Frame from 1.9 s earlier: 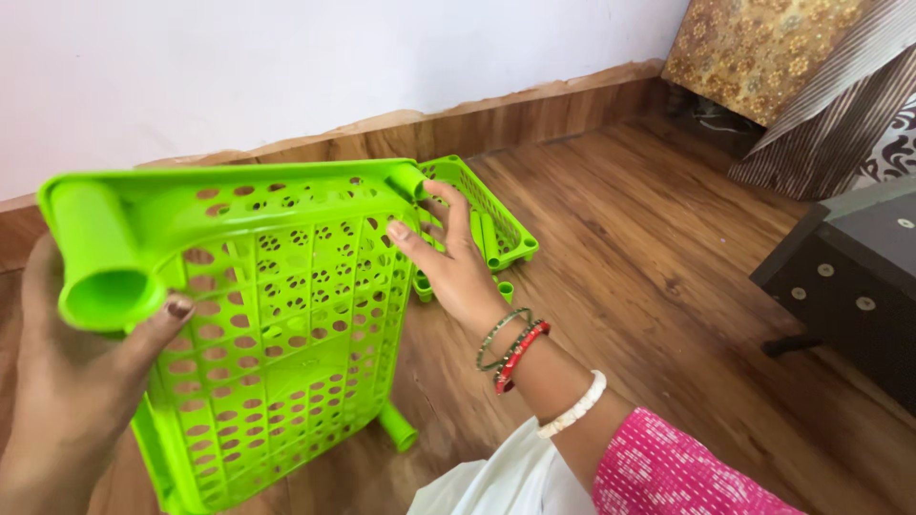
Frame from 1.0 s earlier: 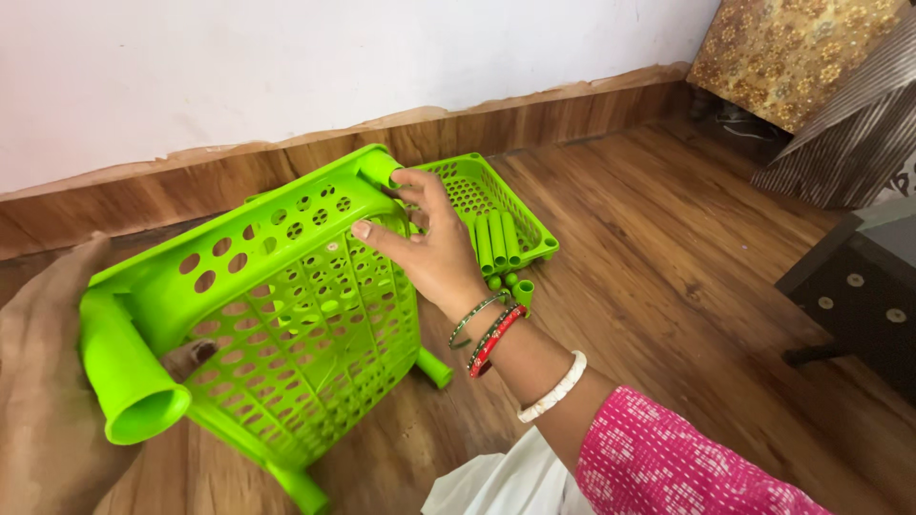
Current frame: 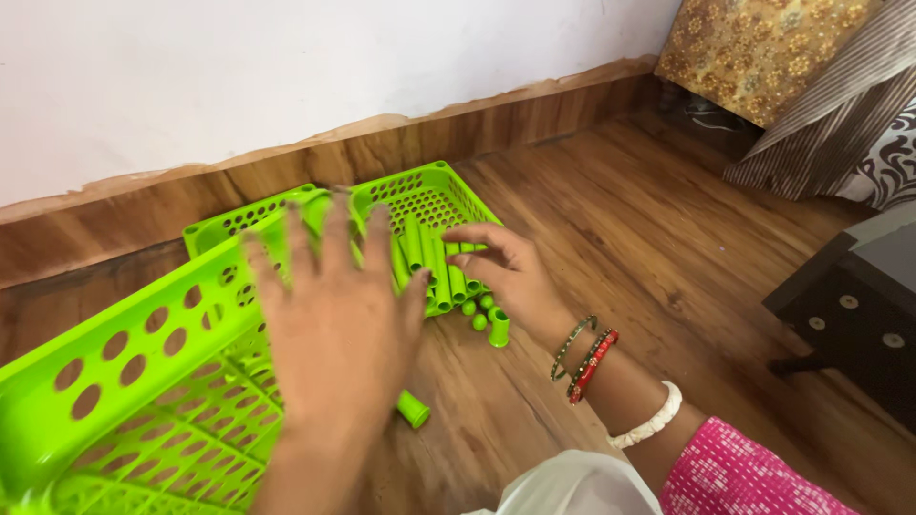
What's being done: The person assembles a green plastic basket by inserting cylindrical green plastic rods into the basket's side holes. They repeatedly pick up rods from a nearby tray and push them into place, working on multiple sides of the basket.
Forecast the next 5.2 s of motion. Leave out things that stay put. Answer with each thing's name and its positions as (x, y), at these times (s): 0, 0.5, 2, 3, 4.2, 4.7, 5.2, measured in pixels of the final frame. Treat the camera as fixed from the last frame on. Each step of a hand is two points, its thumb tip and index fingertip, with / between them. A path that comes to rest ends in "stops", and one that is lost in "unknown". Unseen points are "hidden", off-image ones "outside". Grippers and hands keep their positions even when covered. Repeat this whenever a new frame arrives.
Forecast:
green perforated plastic basket with legs: (179, 386) (179, 386) (179, 386) (255, 393) (244, 375) (268, 378) (269, 383)
short flared green plastic leg: (498, 328) (506, 320) (405, 329) (394, 262) (392, 254) (361, 234) (348, 236)
left hand: (421, 281)/(383, 213) (482, 282)/(473, 277) (381, 335)/(341, 270) (321, 240)/(353, 202) (316, 245)/(355, 206) (301, 237)/(296, 170) (261, 235)/(284, 202)
right hand: (464, 263)/(453, 240) (505, 312)/(509, 290) (410, 399)/(411, 305) (398, 282)/(398, 242) (385, 267)/(409, 231) (361, 238)/(384, 249) (357, 264)/(393, 248)

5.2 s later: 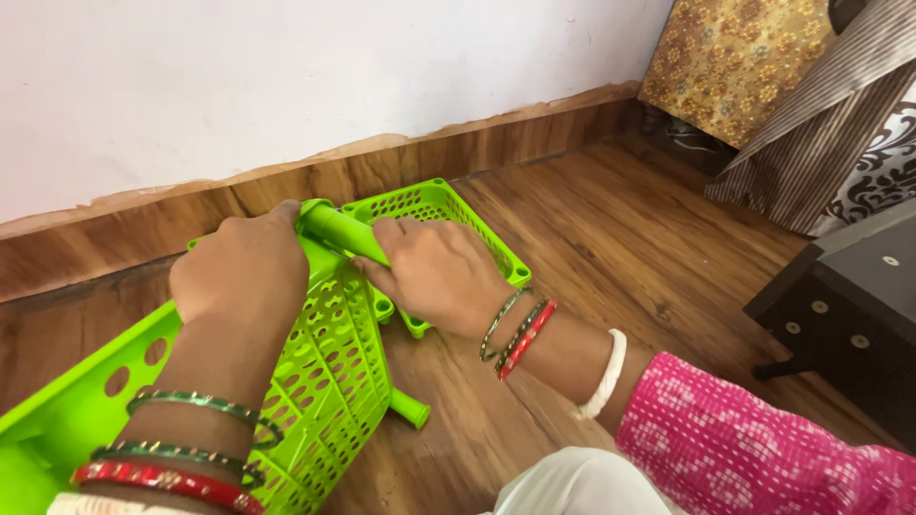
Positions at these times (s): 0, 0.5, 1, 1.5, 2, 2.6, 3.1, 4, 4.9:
green perforated plastic basket with legs: (272, 379) (260, 384) (256, 393) (252, 393) (257, 395) (257, 401) (258, 398) (258, 388) (261, 388)
left hand: (270, 238)/(291, 210) (274, 251)/(286, 207) (283, 254)/(287, 196) (293, 257)/(296, 201) (293, 258)/(294, 202) (286, 260)/(289, 201) (306, 253)/(309, 189) (294, 257)/(296, 200) (297, 259)/(298, 201)
right hand: (358, 263)/(391, 249) (358, 248)/(398, 240) (371, 224)/(376, 252) (366, 275)/(379, 230) (366, 224)/(375, 260) (362, 258)/(396, 251) (369, 298)/(395, 237) (361, 256)/(397, 241) (372, 250)/(395, 262)

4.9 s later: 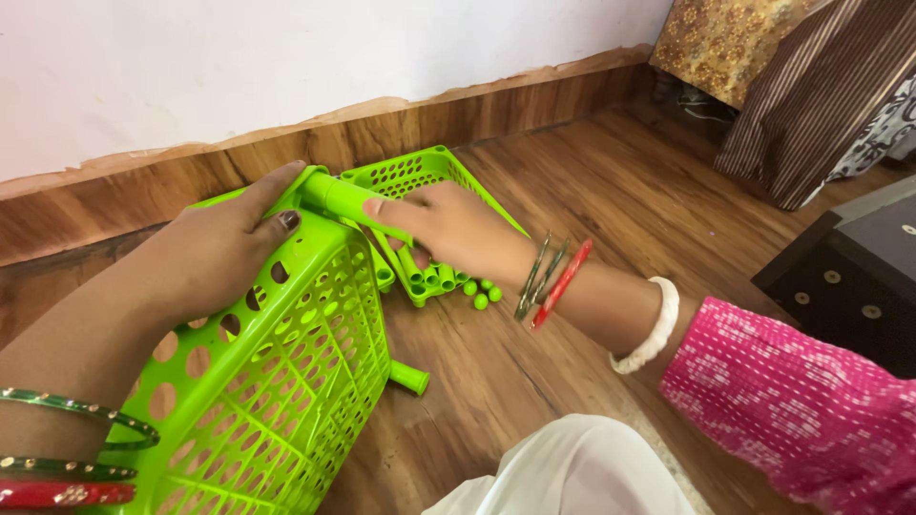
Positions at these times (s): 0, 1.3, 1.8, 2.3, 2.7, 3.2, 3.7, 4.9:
short flared green plastic leg: (358, 205) (341, 198) (347, 209) (349, 199) (357, 209) (346, 198) (356, 198) (358, 201)
left hand: (292, 223)/(293, 162) (286, 228)/(289, 169) (281, 224)/(303, 157) (285, 229)/(326, 178) (286, 228)/(324, 176) (283, 228)/(322, 172) stops
right hand: (372, 213)/(396, 228) (365, 235)/(369, 181) (348, 209)/(354, 221) (352, 223)/(376, 198) (347, 185)/(361, 219) (353, 220)/(374, 189) (357, 166)/(380, 213) (355, 187)/(375, 218)

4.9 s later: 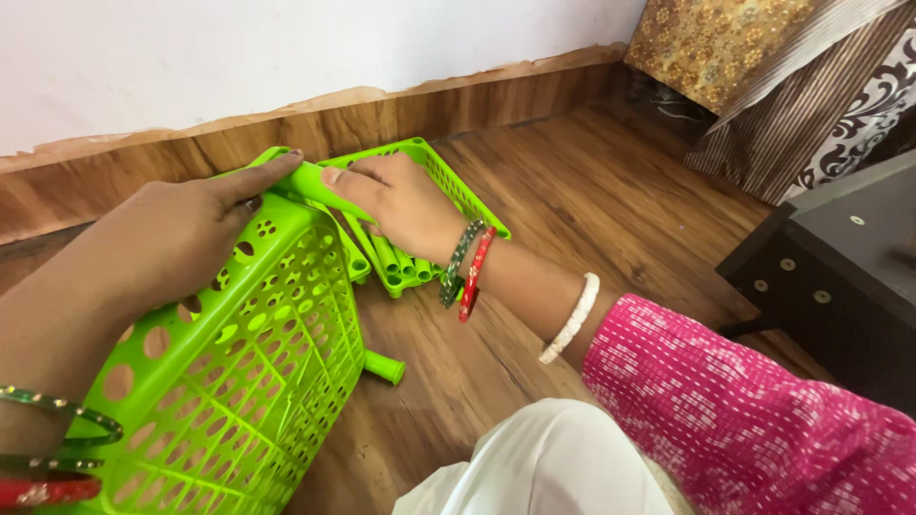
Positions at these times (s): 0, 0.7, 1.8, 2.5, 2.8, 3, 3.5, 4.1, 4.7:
green perforated plastic basket with legs: (229, 346) (234, 347) (238, 338) (228, 346) (241, 362) (274, 355) (280, 391) (249, 438) (247, 434)
left hand: (252, 210)/(291, 159) (258, 213)/(299, 158) (116, 356)/(150, 329) (324, 355)/(271, 334) (393, 367)/(326, 319) (381, 446)/(338, 374) (313, 507)/(326, 452) outside/(331, 470) (384, 457)/(352, 398)
right hand: (328, 176)/(349, 208) (326, 202)/(363, 186) (214, 297)/(240, 212) (249, 287)/(257, 248) (326, 274)/(317, 237) (362, 261)/(356, 226) (398, 285)/(385, 263) (396, 344)/(394, 328) (437, 298)/(440, 292)

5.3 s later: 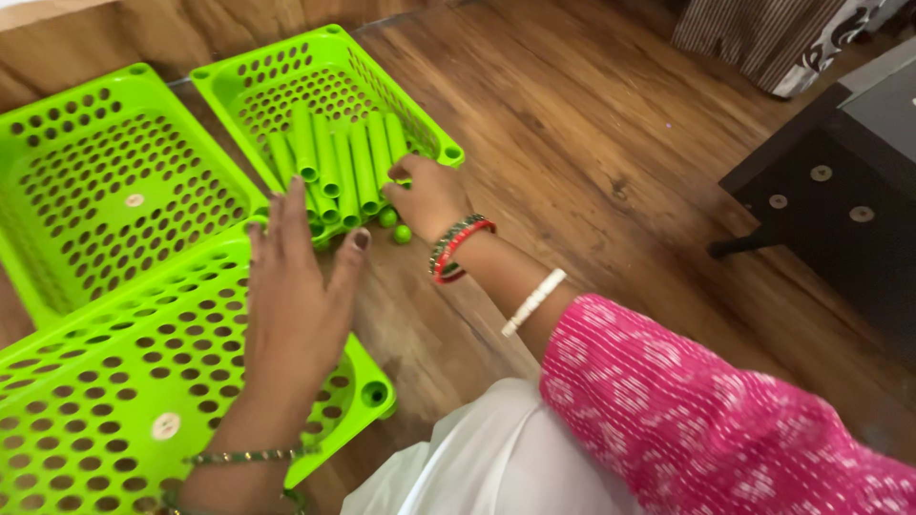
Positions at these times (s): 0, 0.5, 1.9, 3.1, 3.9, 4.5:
green perforated plastic basket with legs: (150, 408) (150, 408) (150, 408) (148, 390) (154, 379) (145, 379)
long green plastic rod: hidden hidden (310, 192) (355, 273) (332, 315) (344, 319)
left hand: (363, 238)/(292, 183) (306, 186)/(244, 156) (263, 319)/(266, 289) (334, 434)/(341, 380) (335, 437)/(345, 382) (322, 439)/(345, 378)
right hand: (387, 187)/(395, 175) (299, 181)/(299, 139) (293, 326)/(287, 280) (363, 393)/(369, 348) (368, 397)/(365, 348) (356, 404)/(340, 362)

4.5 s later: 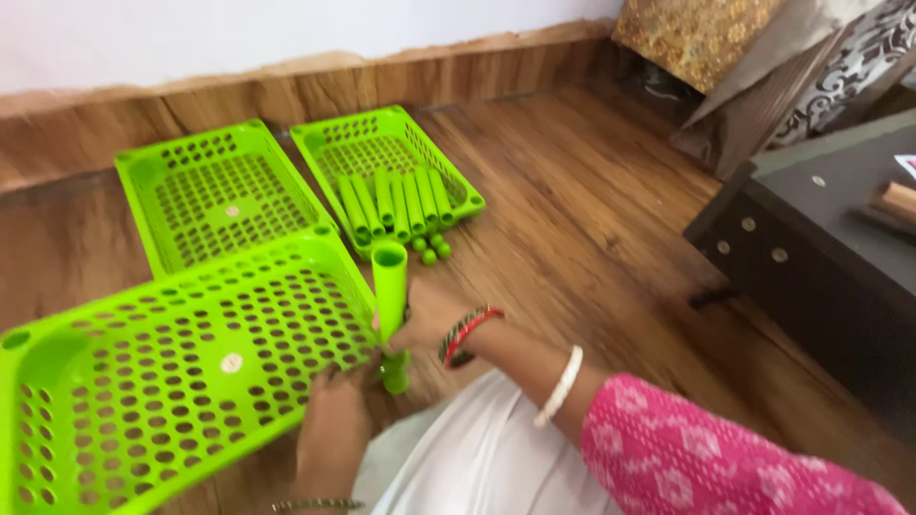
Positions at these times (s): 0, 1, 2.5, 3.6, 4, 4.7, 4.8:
green perforated plastic basket with legs: (193, 369) (198, 350) (178, 348) (80, 299) (83, 303) (96, 286) (107, 281)
long green plastic rod: (389, 293) (373, 278) (363, 344) (174, 362) (163, 390) (185, 382) (187, 394)
left hand: (353, 396)/(377, 351) (341, 396)/(367, 351) (317, 401)/(330, 365) (171, 499)/outside (152, 491)/outside (164, 476)/outside (169, 481)/(8, 401)
right hand: (390, 352)/(381, 326) (381, 348)/(373, 310) (385, 325)/(388, 314) (225, 357)/(200, 290) (209, 401)/(203, 304) (221, 400)/(221, 322) (190, 403)/(276, 347)

